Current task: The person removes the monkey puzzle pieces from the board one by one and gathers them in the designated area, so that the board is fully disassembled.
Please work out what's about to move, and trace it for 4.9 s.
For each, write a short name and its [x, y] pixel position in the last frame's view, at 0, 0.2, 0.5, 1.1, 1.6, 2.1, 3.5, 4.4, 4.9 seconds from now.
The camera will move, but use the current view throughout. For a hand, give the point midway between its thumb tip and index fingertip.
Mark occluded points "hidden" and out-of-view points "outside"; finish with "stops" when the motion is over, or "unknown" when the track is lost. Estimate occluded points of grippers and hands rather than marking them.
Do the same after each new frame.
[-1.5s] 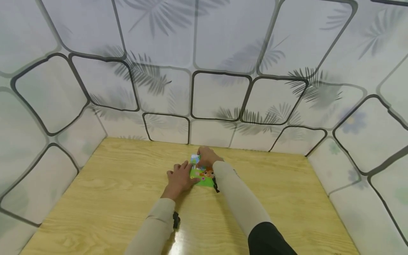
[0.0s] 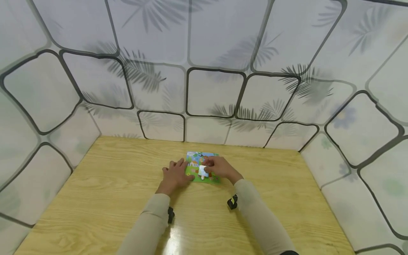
sky and leaves corner puzzle piece: [203, 171] [204, 176] [205, 183] [203, 192] stops
branch and monkey tail puzzle piece: [203, 157] [203, 157] [203, 157] [203, 157] [203, 157] [203, 157] [202, 156] [205, 157] [211, 172]
right hand: [203, 167] [203, 172] [204, 180] [202, 188] [203, 179] [201, 164] [200, 155] [203, 159] [210, 171]

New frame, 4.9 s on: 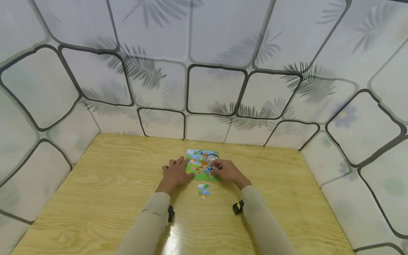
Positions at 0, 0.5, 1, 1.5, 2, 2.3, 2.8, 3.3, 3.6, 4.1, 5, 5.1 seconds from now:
branch and monkey tail puzzle piece: [211, 170] [214, 181] [217, 189] stops
sky and branch corner puzzle piece: [212, 156] [212, 156] [212, 156] [212, 156] [212, 156] [212, 156] [212, 156] [212, 156] [214, 155] [216, 155] [227, 172] [229, 175]
right hand: [210, 169] [214, 178] [216, 186] [220, 167] [213, 161] [210, 159] [209, 159] [210, 157] [214, 153] [214, 153] [225, 168] [227, 171]

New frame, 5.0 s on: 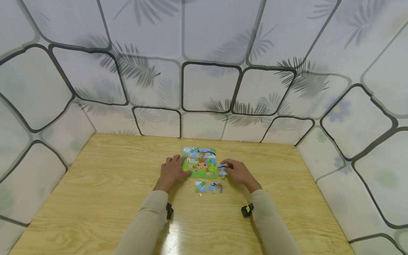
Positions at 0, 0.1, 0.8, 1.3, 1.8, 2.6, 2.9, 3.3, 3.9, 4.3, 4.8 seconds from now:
sky and branch corner puzzle piece: [223, 169] [225, 172] [230, 182] [229, 187] stops
little house edge puzzle piece: [191, 160] [191, 160] [191, 160] [191, 160] [191, 160] [191, 160] [191, 160] [191, 160] [191, 159] [195, 159] [200, 167]
right hand: [222, 166] [224, 168] [230, 180] [228, 178] [212, 170] [192, 162] [191, 160] [191, 161] [193, 158] [199, 158] [204, 168]

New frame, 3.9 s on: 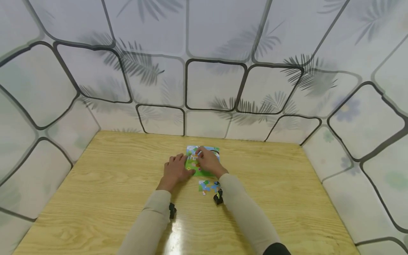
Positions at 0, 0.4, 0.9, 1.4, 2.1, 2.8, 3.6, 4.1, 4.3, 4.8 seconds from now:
little house edge puzzle piece: [194, 157] [199, 157] [203, 166] [206, 180] [205, 197] stops
right hand: [196, 156] [202, 156] [208, 167] [208, 178] [208, 194] [207, 189] [206, 163] [203, 160] stops

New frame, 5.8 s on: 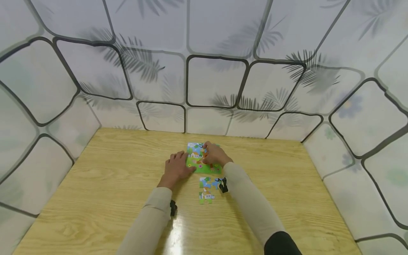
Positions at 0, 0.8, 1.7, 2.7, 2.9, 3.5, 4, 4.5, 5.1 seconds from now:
monkey face center puzzle piece: [204, 157] [205, 156] [206, 158] [220, 183] [223, 188] [223, 197] stops
right hand: [202, 155] [203, 153] [204, 155] [217, 174] [220, 180] [221, 191] [221, 190] [216, 164] [213, 157]

